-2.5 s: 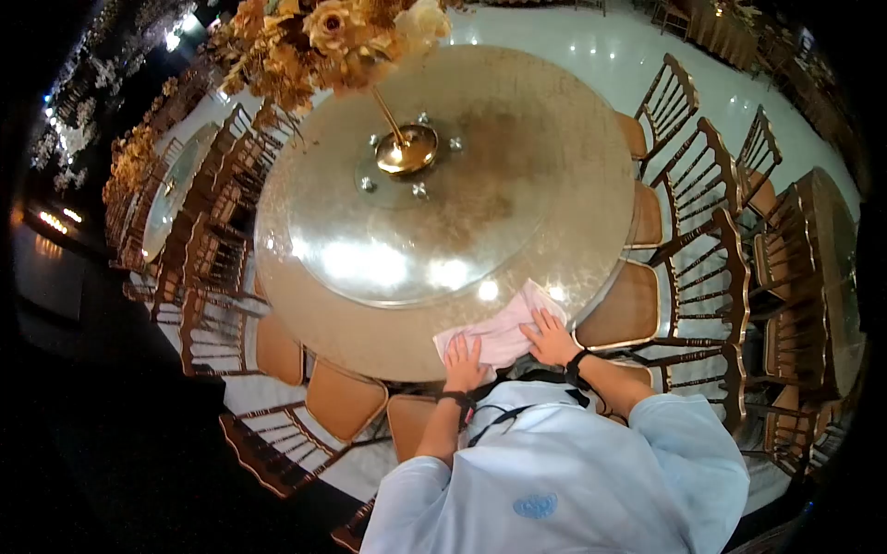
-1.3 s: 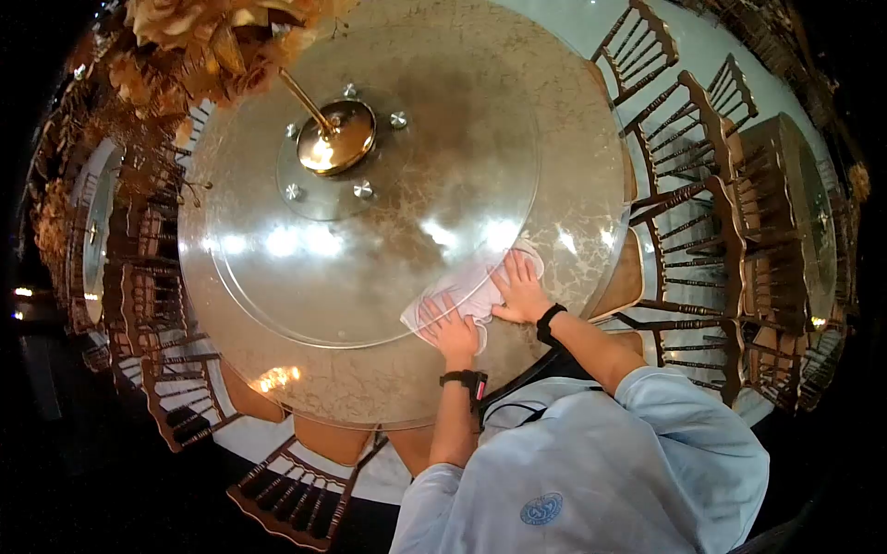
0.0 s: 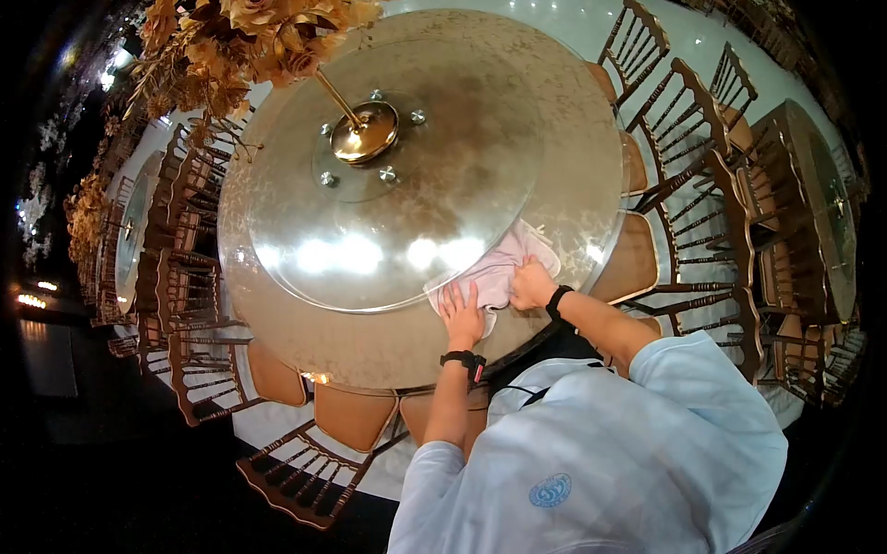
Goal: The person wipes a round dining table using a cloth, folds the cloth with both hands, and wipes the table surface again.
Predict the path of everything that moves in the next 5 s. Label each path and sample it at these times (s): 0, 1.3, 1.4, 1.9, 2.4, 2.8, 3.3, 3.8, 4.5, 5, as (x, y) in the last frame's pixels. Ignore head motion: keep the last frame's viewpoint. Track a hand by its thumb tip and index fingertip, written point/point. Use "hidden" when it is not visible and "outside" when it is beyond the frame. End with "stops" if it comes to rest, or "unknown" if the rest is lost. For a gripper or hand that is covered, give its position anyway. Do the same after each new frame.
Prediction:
pink cloth: (493, 274) (491, 311) (492, 309) (469, 270) (462, 260) (467, 264) (481, 286) (488, 305) (489, 305) (484, 292)
left hand: (481, 310)/(472, 282) (490, 352)/(465, 321) (491, 349)/(467, 319) (468, 293)/(445, 270) (463, 282)/(442, 257) (469, 293)/(449, 271) (484, 321)/(458, 297) (495, 359)/(463, 313) unknown
right hand: (514, 297)/(521, 280) (520, 339)/(514, 307) (522, 337)/(513, 307) (493, 291)/(490, 267) unknown

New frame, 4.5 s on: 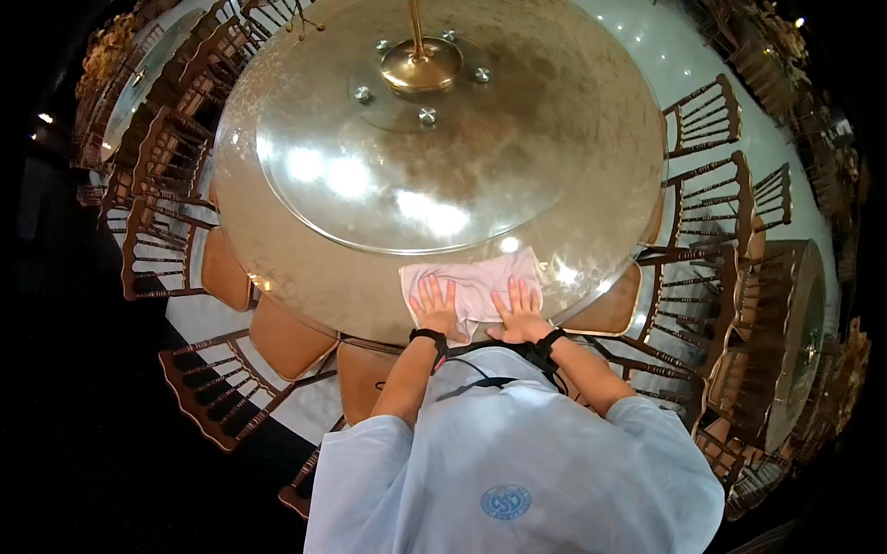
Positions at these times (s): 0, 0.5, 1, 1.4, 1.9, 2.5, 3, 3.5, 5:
pink cloth: (473, 288) (473, 273) (469, 254) (466, 249) (467, 246) (466, 256) (468, 271) stops
right hand: (489, 335)/(494, 292) (494, 317)/(493, 266) (498, 307)/(488, 246) (480, 293)/(483, 239) (481, 278)/(480, 237) (477, 294)/(483, 240) (478, 315)/(484, 257) (479, 330)/(486, 274) (481, 309)/(477, 252)

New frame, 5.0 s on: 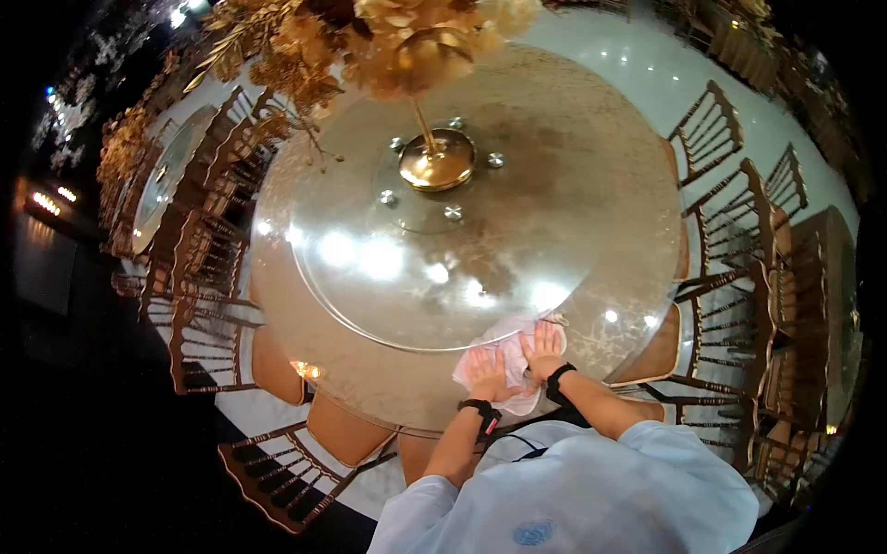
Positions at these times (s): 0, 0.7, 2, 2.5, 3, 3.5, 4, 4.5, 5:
pink cloth: (511, 357) (509, 344) (523, 364) (524, 362) (525, 362) (523, 349) (518, 336) stops
left hand: (523, 392)/(495, 350) (520, 378)/(496, 337) (525, 407)/(500, 369) (528, 407)/(499, 371) (527, 402)/(499, 366) (526, 384)/(496, 347) (522, 370)/(494, 333) (520, 360)/(495, 326) (520, 359)/(494, 327)
right hand: (532, 386)/(520, 334) (527, 380)/(523, 326) (547, 403)/(542, 352) (546, 403)/(539, 348) (542, 389)/(536, 345) (539, 384)/(538, 330) (530, 379)/(536, 313) (527, 371)/(534, 306) unknown

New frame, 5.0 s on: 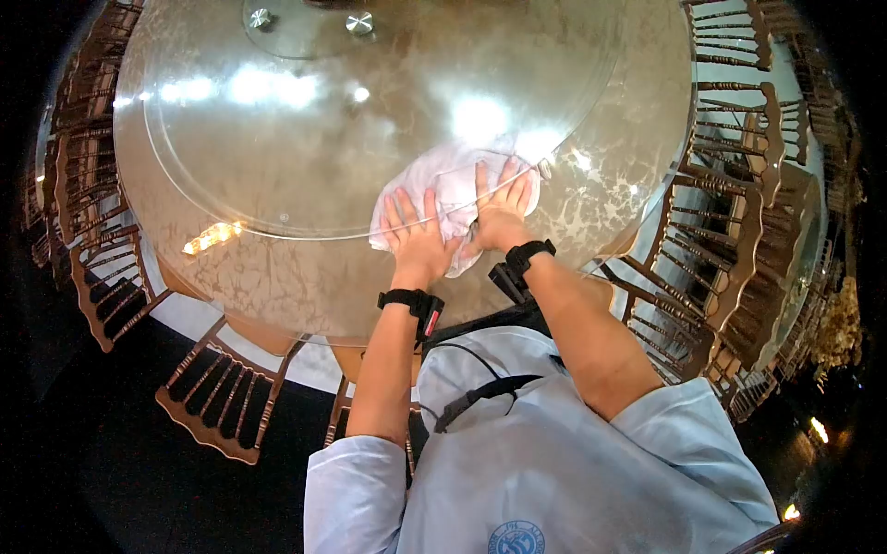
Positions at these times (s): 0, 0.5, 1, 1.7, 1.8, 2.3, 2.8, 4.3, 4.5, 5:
pink cloth: (455, 198) (452, 194) (458, 203) (443, 264) (443, 262) (434, 253) (410, 207) (454, 251) (470, 250) (475, 249)

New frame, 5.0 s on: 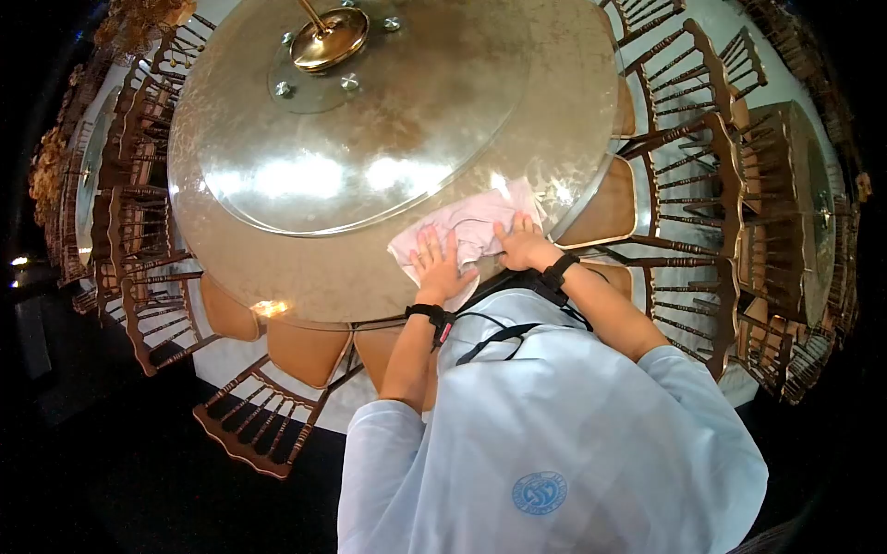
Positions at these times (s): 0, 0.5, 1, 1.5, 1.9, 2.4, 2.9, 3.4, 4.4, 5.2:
pink cloth: (466, 230) (454, 202) (433, 179) (430, 179) (405, 232) (407, 247) (489, 207) (483, 206) (402, 217) (420, 197)
left hand: (476, 275)/(450, 233) (451, 225)/(435, 191) (443, 203)/(420, 175) (443, 207)/(421, 178) (424, 263)/(399, 241) (413, 290)/(389, 263) (467, 261)/(459, 231) (460, 268)/(452, 235) (408, 274)/(394, 251) (411, 226)/(389, 222)
right hand: (502, 259)/(499, 223) (498, 234)/(487, 194) (467, 188)/(460, 159) (462, 195)/(454, 158) (437, 248)/(423, 217) (453, 236)/(435, 215) (546, 220)/(537, 193) (512, 235)/(512, 199) (430, 245)/(414, 218) (474, 229)/(461, 206)

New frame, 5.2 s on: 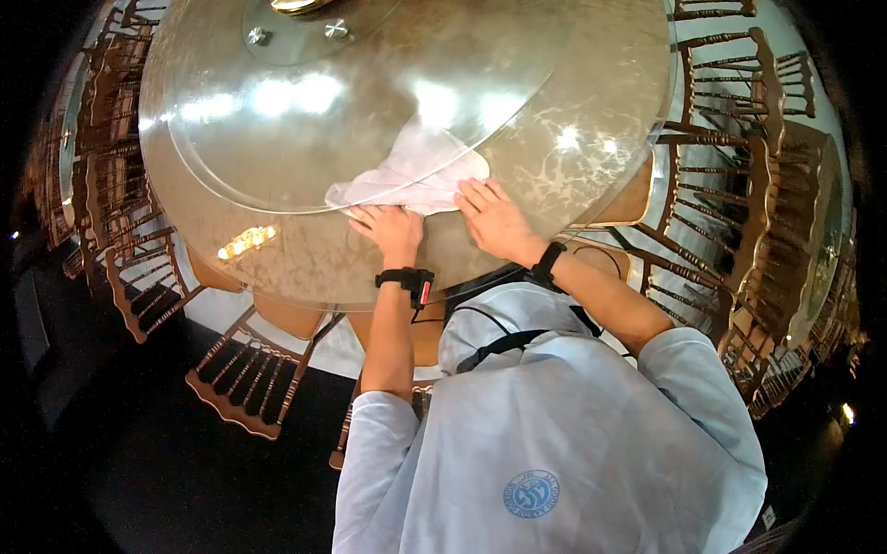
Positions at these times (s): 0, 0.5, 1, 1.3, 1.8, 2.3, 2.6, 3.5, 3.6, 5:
pink cloth: (414, 175) (439, 169) (486, 157) (526, 165) (485, 155) (463, 153) (455, 153) (382, 185) (353, 206) (512, 196)
left hand: (402, 204)/(378, 197) (433, 193)/(405, 180) (468, 176)/(453, 165) (500, 190)/(497, 170) (463, 217)/(455, 182) (436, 226)/(434, 196) (425, 225)/(421, 196) (364, 251)/(359, 222) (340, 274)/(331, 249) (462, 229)/(474, 205)
right hand: (473, 222)/(461, 195) (498, 223)/(486, 196) (522, 224)/(518, 195) (541, 224)/(542, 202) (523, 175)/(526, 149) (484, 159)/(501, 139) (486, 163)/(494, 138) (418, 197)/(418, 165) (387, 224)/(383, 193) (556, 224)/(562, 193)

